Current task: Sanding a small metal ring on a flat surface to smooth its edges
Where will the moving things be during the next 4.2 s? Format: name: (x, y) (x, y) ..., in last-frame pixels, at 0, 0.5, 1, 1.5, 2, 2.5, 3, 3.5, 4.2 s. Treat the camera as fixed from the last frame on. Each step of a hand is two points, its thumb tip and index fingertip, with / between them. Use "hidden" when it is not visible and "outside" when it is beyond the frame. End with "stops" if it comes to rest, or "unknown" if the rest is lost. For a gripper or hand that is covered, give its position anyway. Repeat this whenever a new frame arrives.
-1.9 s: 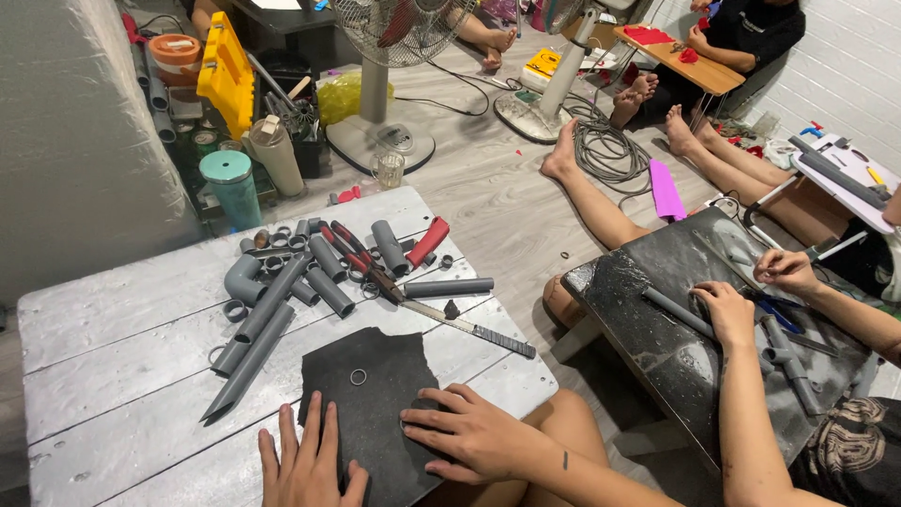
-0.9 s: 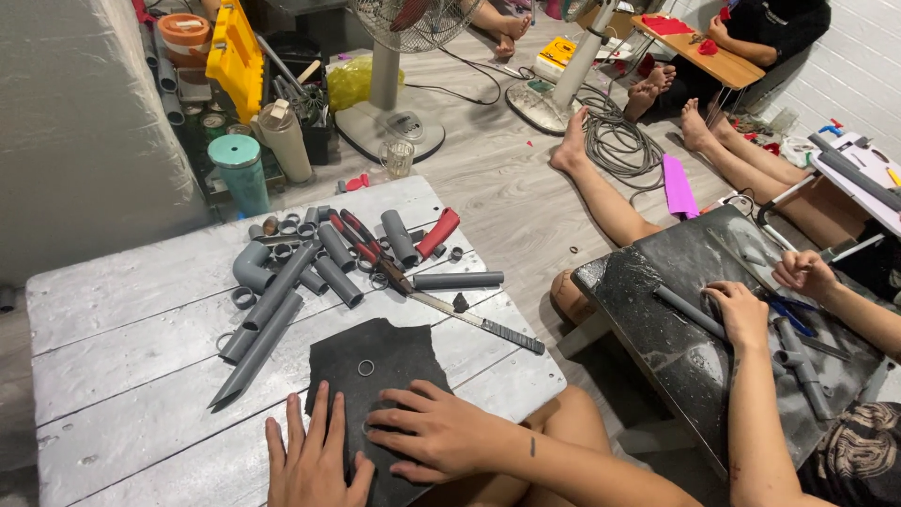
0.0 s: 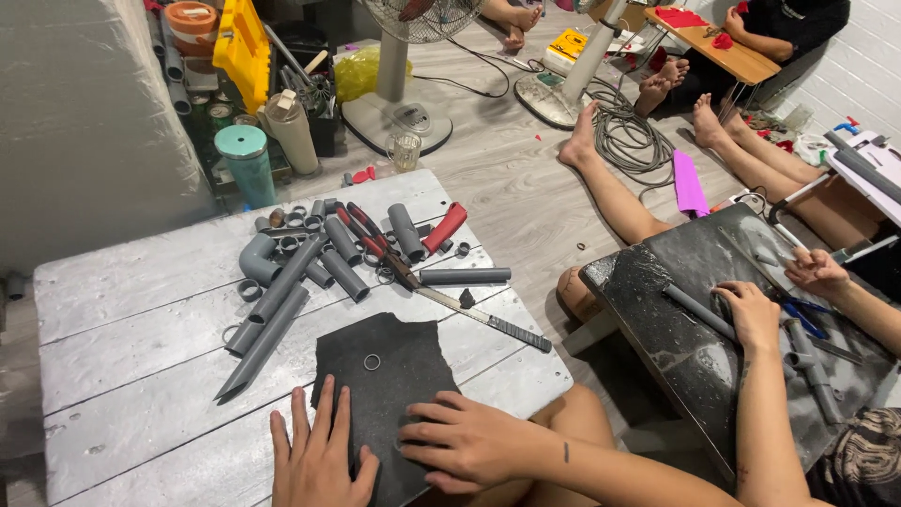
small metal ring: hidden hidden hidden hidden (423, 363) (395, 456) (414, 361) (410, 382) hidden
right hand: (424, 475)/(405, 449) (442, 422)/(431, 403) (438, 433)/(424, 407) (435, 497)/(405, 467) (436, 426)/(418, 384) (432, 504)/(402, 446) (428, 433)/(412, 382) (440, 430)/(424, 409) (412, 470)/(397, 412)

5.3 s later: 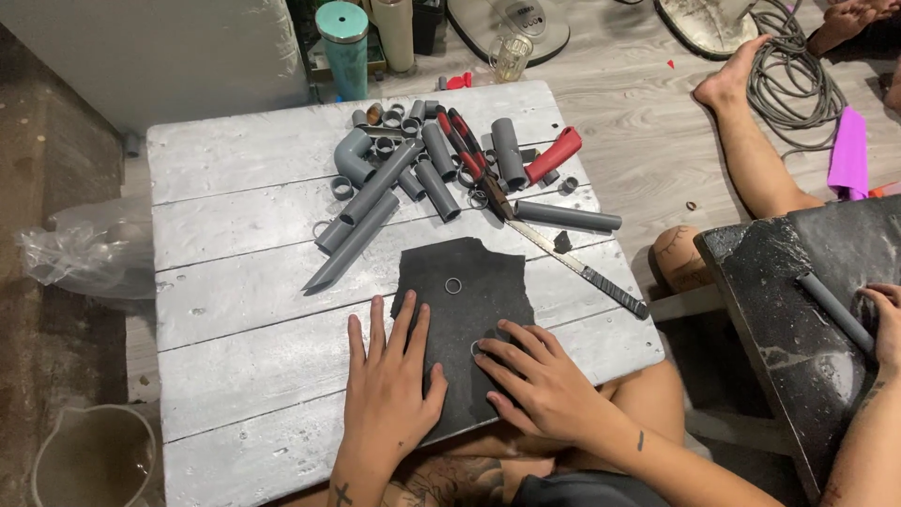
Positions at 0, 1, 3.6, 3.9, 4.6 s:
white plank table: (386, 265) (386, 265) (364, 177) (375, 145) (348, 212)
right hand: (488, 393)/(477, 359) (489, 398)/(481, 373) outside (630, 127)/(602, 114) (554, 254)/(603, 233)

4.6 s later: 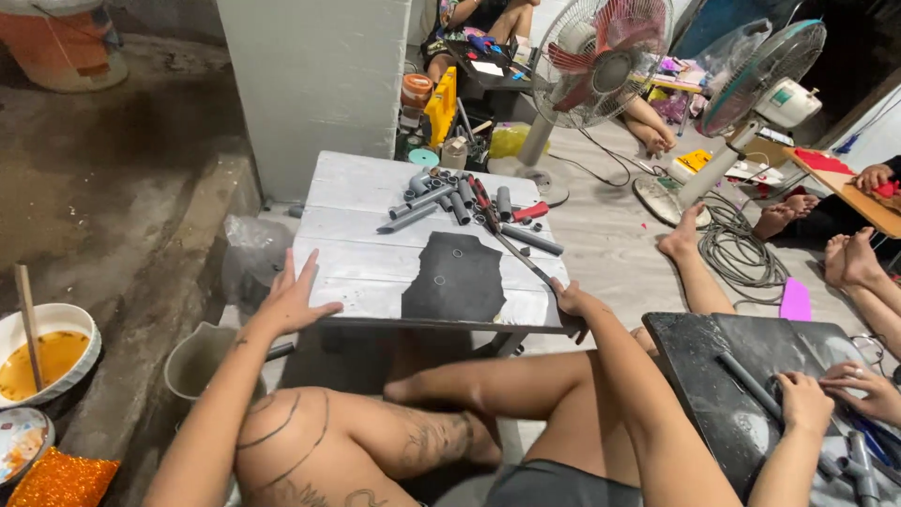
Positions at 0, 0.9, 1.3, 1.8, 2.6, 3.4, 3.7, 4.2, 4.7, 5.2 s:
small metal ring: (439, 280) (439, 280) (439, 280) (439, 280) (439, 280) (459, 281) (462, 282) (480, 297) (495, 311) (495, 311)
white plank table: (425, 234) (439, 245) (436, 278) (438, 279) (430, 265) (447, 249) stops
left hand: (344, 308)/(316, 252) (342, 287)/(296, 266) (336, 332)/(284, 306) (338, 335)/(288, 312) (337, 335)/(297, 309) (458, 352)/(441, 316) (459, 353)/(443, 314) (459, 349)/(443, 313) (453, 342)/(441, 307) (359, 310)/(370, 286)
right hand: (539, 275)/(574, 283) (565, 293)/(579, 306) (588, 334)/(598, 337) (583, 326)/(596, 336) (602, 328)/(607, 323) (485, 351)/(480, 331) (468, 356)/(462, 335) (483, 373)/(473, 347) (503, 340)/(499, 325) (443, 339)/(415, 299)

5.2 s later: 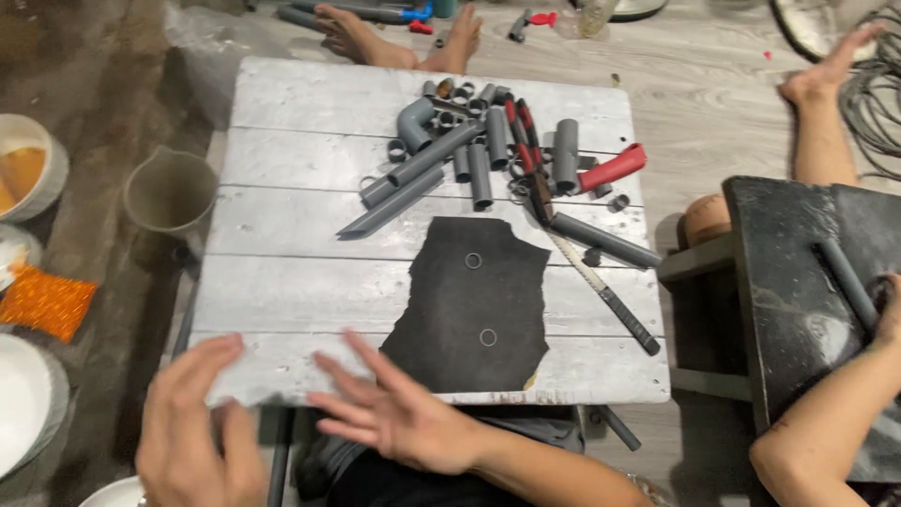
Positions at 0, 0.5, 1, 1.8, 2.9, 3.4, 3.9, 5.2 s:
left hand: (228, 386)/(250, 339) (509, 482)/(506, 437) (446, 393)/(493, 358) (466, 378)/(440, 317) (458, 366)/(434, 303) stops
right hand: (377, 431)/(344, 339) (506, 361)/(459, 341) (712, 399)/(630, 379) (497, 375)/(493, 348) (492, 379)/(493, 345) (507, 369)/(506, 336) (510, 358)/(503, 322) (481, 353)/(470, 340)

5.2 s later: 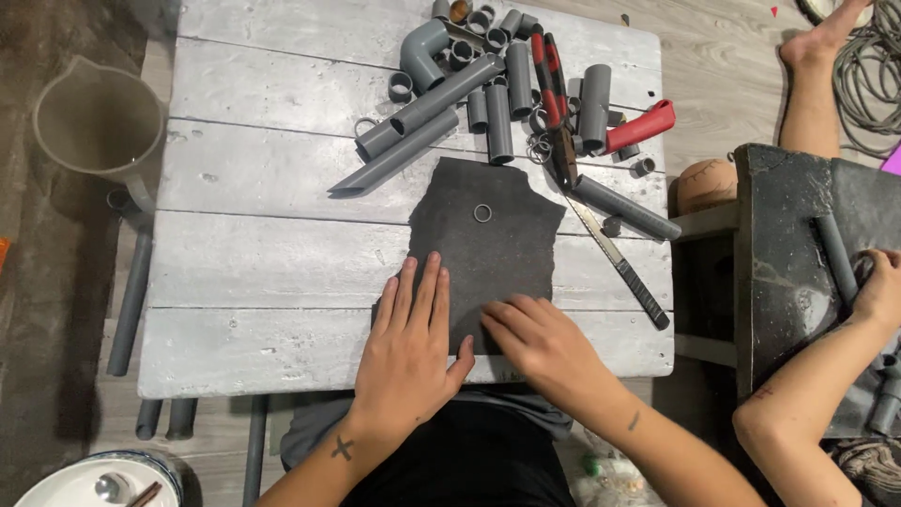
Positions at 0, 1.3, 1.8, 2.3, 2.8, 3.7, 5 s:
right hand: (499, 328)/(486, 313) (494, 325)/(489, 315) (546, 307)/(530, 288) (540, 265)/(526, 250) (501, 275)/(492, 265) (520, 320)/(515, 308) (506, 303)/(506, 276)

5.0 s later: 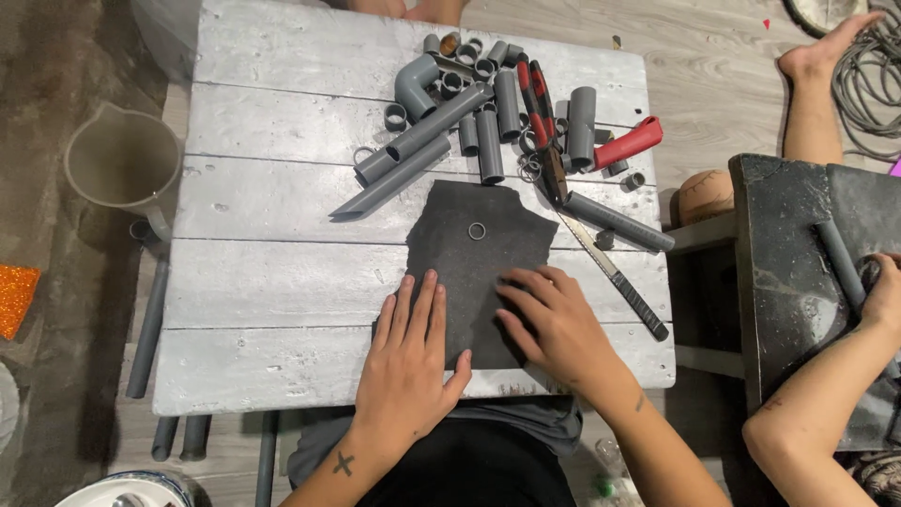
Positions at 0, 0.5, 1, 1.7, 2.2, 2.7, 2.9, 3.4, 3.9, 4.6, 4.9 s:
right hand: (498, 316)/(497, 290) (481, 319)/(485, 282) (497, 322)/(490, 305) (500, 355)/(501, 315) (475, 359)/(469, 308) (479, 363)/(477, 312) (488, 315)/(484, 268) (509, 342)/(501, 311) (492, 343)/(483, 308) (513, 349)/(494, 300) (508, 361)/(497, 301)

